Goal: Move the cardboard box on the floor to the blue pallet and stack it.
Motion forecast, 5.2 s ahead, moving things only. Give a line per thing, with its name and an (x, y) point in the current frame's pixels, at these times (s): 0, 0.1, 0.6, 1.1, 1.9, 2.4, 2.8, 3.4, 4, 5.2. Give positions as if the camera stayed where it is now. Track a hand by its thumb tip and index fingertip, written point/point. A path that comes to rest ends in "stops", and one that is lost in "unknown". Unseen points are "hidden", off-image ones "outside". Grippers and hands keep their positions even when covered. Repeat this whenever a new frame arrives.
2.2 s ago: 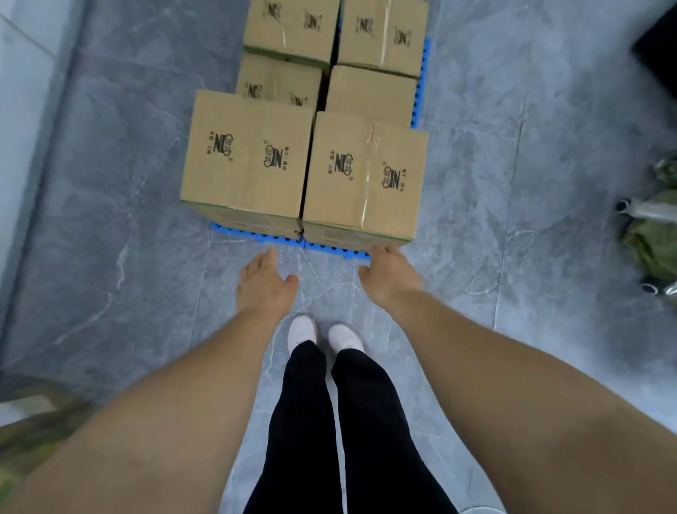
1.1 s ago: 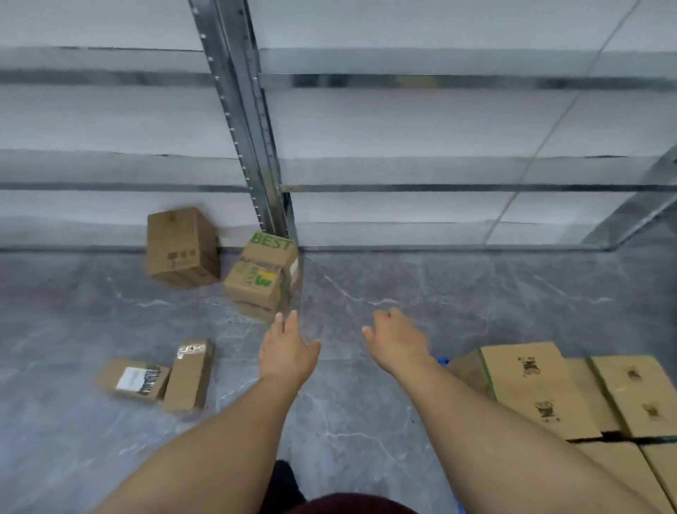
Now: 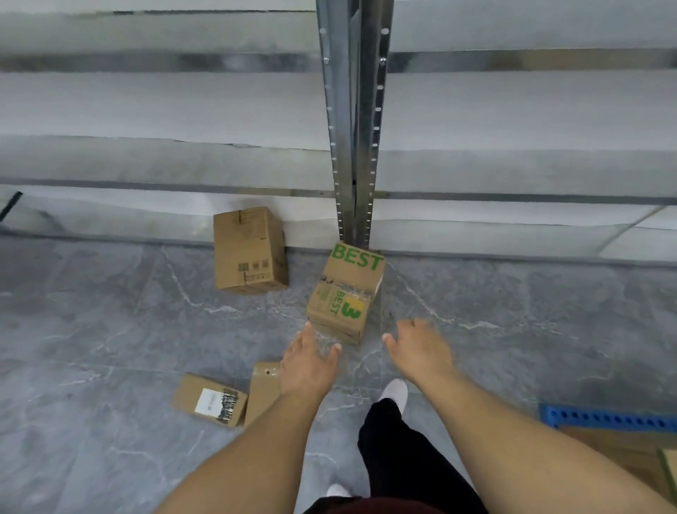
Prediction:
taped cardboard box with green BEST print: (346, 291) (346, 291) (346, 291) (343, 291) (387, 305) (391, 323) (397, 319) (485, 299) outside outside
left hand: (337, 340)/(304, 319) (336, 321)/(305, 302) (331, 289)/(316, 275) (321, 289)/(307, 281) (364, 299)/(358, 293) (365, 315)/(349, 308) (369, 305)/(360, 293) (443, 274)/(444, 254) outside outside
right hand: (385, 328)/(400, 322) (383, 311)/(397, 308) (376, 299)/(382, 301) (351, 305)/(355, 306) (395, 312)/(414, 314) (419, 343)/(426, 345) (431, 342)/(441, 340) (515, 354)/(530, 365) outside outside

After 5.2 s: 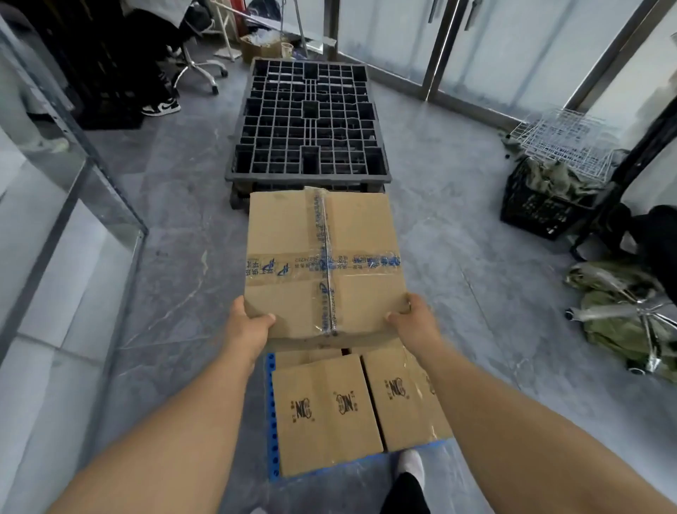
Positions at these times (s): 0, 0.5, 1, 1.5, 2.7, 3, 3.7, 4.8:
taped cardboard box with green BEST print: (325, 266) (381, 257) (384, 287) (384, 296) (389, 295) (389, 295) (389, 295) hidden
left hand: (271, 312)/(253, 295) (348, 293)/(325, 284) (356, 320)/(336, 313) (357, 332)/(340, 322) (370, 304)/(337, 281) (375, 320)/(329, 297) outside unknown
right hand: (390, 310)/(401, 293) (431, 287)/(434, 276) (427, 314)/(427, 304) (426, 326)/(426, 312) (413, 298)/(405, 283) (415, 305)/(401, 283) (345, 496)/(323, 446) unknown

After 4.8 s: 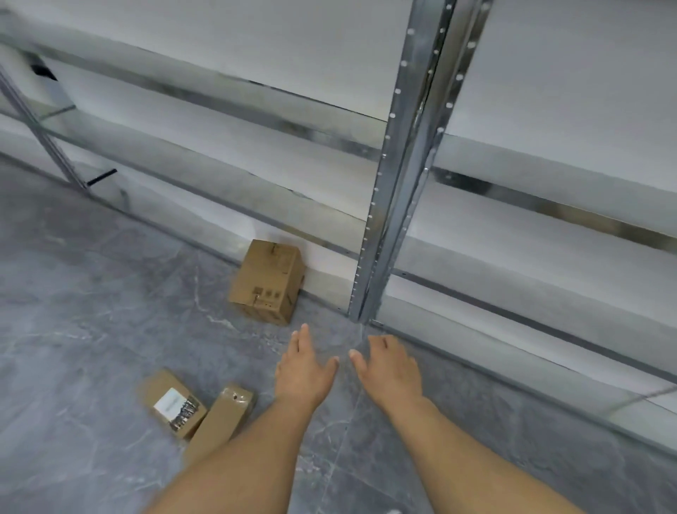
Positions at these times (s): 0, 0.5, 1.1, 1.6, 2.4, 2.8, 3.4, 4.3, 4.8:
brown cardboard box with barcodes and black text: (267, 281) (267, 281) (267, 281) (267, 281) (270, 290) (268, 302) (369, 334) outside outside
left hand: (335, 353)/(301, 320) (292, 280)/(259, 265) (244, 260)/(220, 246) (241, 273)/(225, 262) (242, 297)/(235, 295) (237, 306)/(229, 299) (329, 334)/(327, 315) (665, 465)/(665, 433) outside
right hand: (352, 348)/(370, 337) (306, 272)/(318, 269) (262, 252)/(277, 244) (269, 266)/(279, 270) (282, 297)/(285, 300) (284, 305)/(290, 305) (382, 366)/(396, 353) outside outside

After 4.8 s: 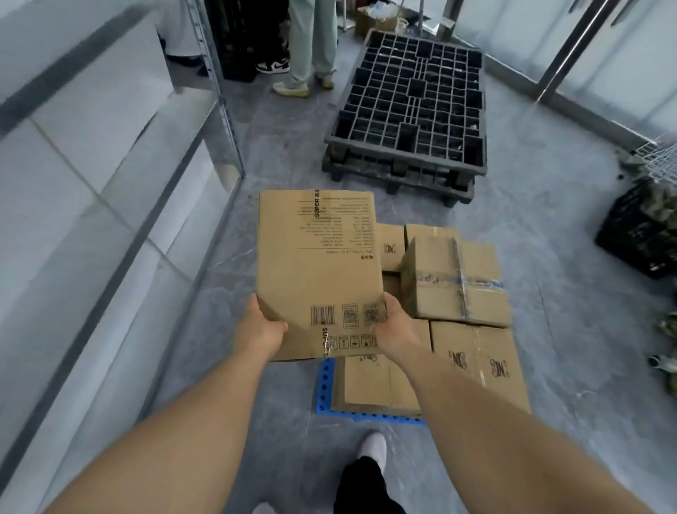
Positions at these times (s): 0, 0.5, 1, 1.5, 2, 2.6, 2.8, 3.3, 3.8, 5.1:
brown cardboard box with barcodes and black text: (320, 273) (378, 240) (383, 262) (379, 268) (384, 263) (382, 270) stops
left hand: (284, 323)/(260, 297) (349, 265)/(329, 245) (356, 283)/(345, 268) (355, 289)/(342, 272) (371, 290)/(355, 268) (371, 340)/(336, 319) (350, 368)/(308, 353) outside outside unknown
right hand: (374, 321)/(377, 292) (418, 277)/(415, 261) (420, 292)/(415, 280) (420, 299)/(420, 281) (425, 302)/(421, 287) (417, 332)/(411, 322) (408, 360)/(395, 348) outside outside unknown

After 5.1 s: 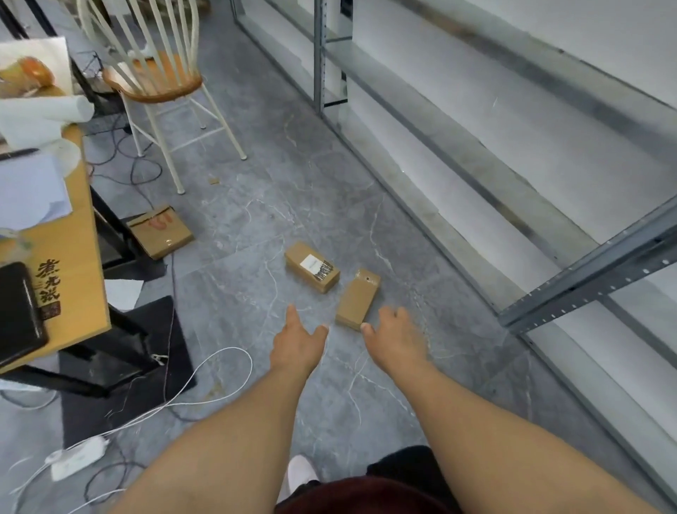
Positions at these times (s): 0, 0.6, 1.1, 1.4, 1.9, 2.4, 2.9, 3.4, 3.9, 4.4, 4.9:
slim plain cardboard box with a hole: (358, 298) (358, 298) (358, 298) (358, 298) (360, 295) (380, 277) (418, 258) (517, 313) outside outside hidden
left hand: (322, 322)/(287, 302) (353, 248)/(328, 237) (357, 263)/(341, 256) (354, 286)/(341, 281) (351, 297)/(347, 295) (368, 273)/(368, 269) (395, 249)/(407, 247) (482, 288)/(505, 287) outside outside unknown
right hand: (365, 320)/(382, 313) (382, 248)/(392, 253) (380, 269)/(385, 278) (371, 292)/(376, 301) (368, 307)/(369, 310) (391, 285)/(388, 288) (421, 272)/(426, 272) (497, 332)/(513, 337) outside unknown

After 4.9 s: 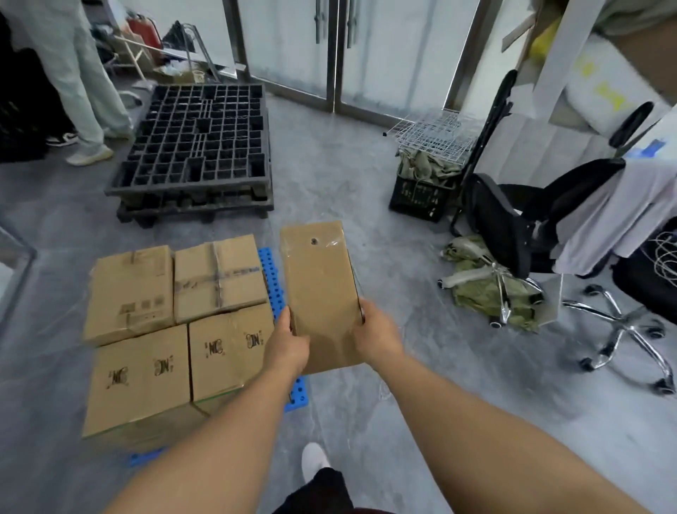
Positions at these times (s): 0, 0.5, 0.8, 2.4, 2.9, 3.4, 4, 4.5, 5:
slim plain cardboard box with a hole: (322, 297) (344, 212) (348, 181) (205, 191) (212, 229) (223, 247) (224, 232) (228, 199) (228, 199)
left hand: (303, 331)/(285, 300) (326, 242)/(311, 222) (335, 209)/(318, 194) (222, 199)/(207, 203) (224, 232)/(220, 242) (243, 244)/(243, 250) (246, 233)/(244, 240) (262, 190)/(248, 202) (283, 171)/(284, 192)
right hand: (359, 325)/(352, 303) (372, 236)/(367, 221) (377, 200)/(369, 198) (229, 182)/(216, 185) (233, 217)/(227, 222) (239, 235)/(226, 239) (242, 218)/(233, 225) (258, 179)/(252, 184) (261, 169)/(258, 177)

